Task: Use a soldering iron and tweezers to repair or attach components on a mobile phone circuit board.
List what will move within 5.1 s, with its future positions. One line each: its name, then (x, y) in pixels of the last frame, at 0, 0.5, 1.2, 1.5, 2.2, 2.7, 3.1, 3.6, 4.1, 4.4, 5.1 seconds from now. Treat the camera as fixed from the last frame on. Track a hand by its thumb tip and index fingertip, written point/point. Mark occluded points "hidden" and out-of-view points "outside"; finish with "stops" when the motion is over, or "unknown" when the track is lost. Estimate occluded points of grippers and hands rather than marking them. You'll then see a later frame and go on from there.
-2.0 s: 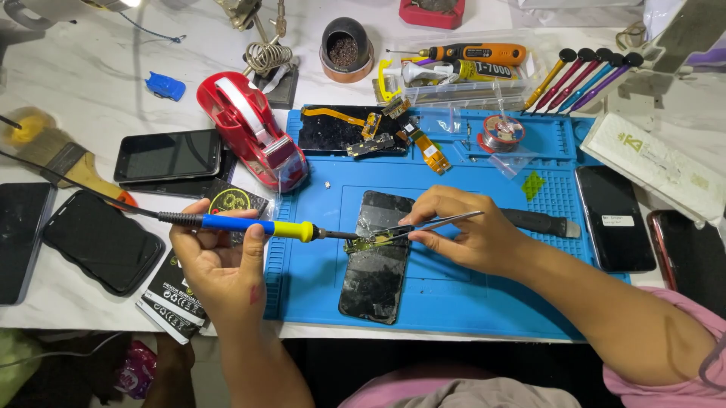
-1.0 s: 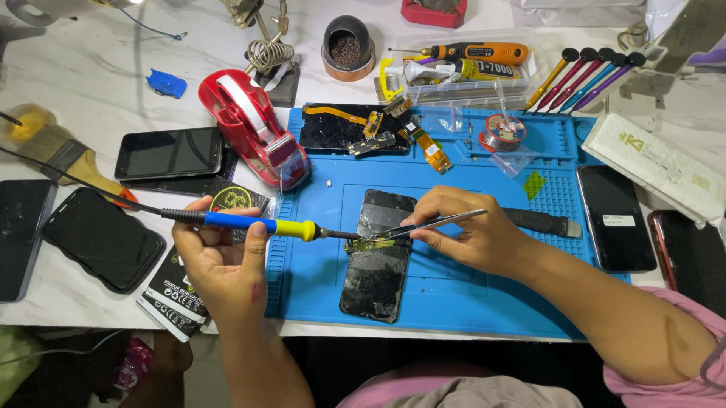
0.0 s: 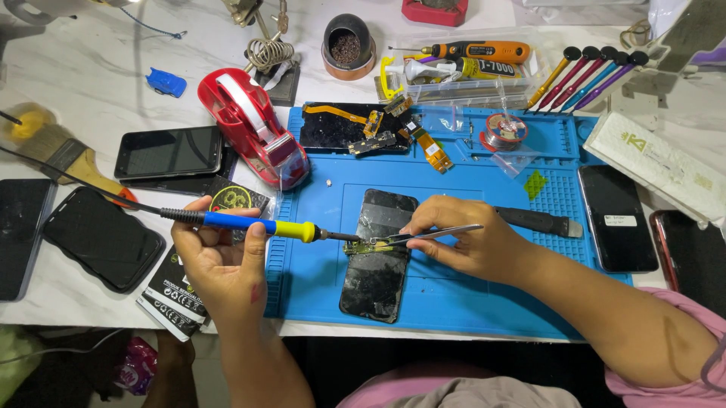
right hand: (405, 240)/(408, 236) (409, 240)/(409, 239) (408, 239)/(411, 238) (410, 234)/(413, 241) (409, 238)/(412, 245) (409, 238)/(412, 245) (405, 240)/(408, 242) (404, 242)/(407, 246) (404, 246)/(407, 250) stops

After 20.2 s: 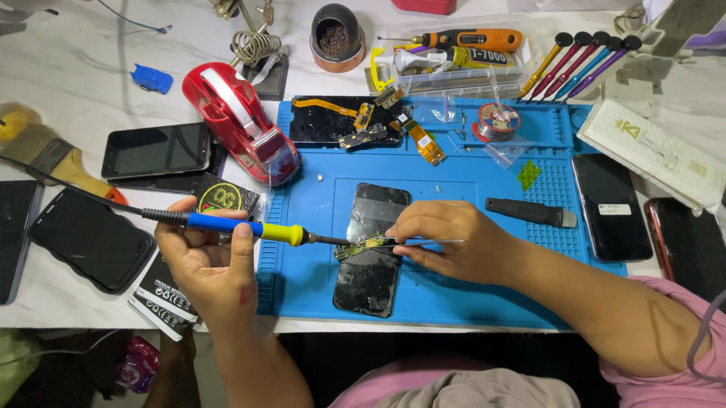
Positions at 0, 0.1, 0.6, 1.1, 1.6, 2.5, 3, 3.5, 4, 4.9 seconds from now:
metal tweezers: (413, 243) (413, 242) (415, 244) (421, 224) (417, 210) (415, 201) (419, 210) (424, 234) stops
left hand: (243, 226)/(188, 203) (243, 227)/(187, 203) (241, 225)/(184, 204) (239, 225)/(184, 203) (240, 226)/(185, 205) (240, 226)/(185, 205) (239, 227)/(183, 205) (234, 226)/(174, 206) (238, 225)/(183, 204) (239, 227)/(185, 206)
right hand: (394, 247)/(392, 248) (394, 248)/(394, 246) (394, 248)/(392, 247) (395, 230)/(398, 225) (395, 215)/(400, 211) (399, 207)/(400, 206) (397, 215)/(402, 215) (400, 237)/(405, 248) stops

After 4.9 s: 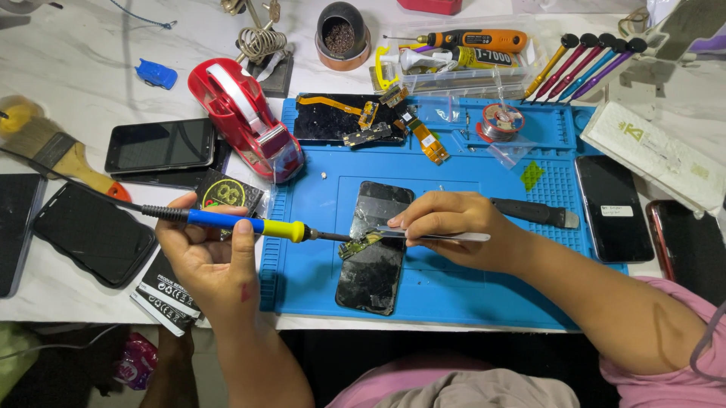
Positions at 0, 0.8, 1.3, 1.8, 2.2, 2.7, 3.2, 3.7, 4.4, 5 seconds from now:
metal tweezers: (431, 235) (427, 240) (424, 237) (421, 219) (422, 218) (421, 218) (418, 220) (420, 218) (433, 212) (428, 216)
right hand: (404, 240)/(407, 244) (401, 244)/(404, 248) (401, 243)/(404, 245) (397, 227)/(399, 225) (396, 227)/(401, 224) (393, 226)/(398, 223) (396, 227)/(399, 225) (401, 224)/(401, 223) (404, 220)/(407, 217) (406, 219)/(408, 226)

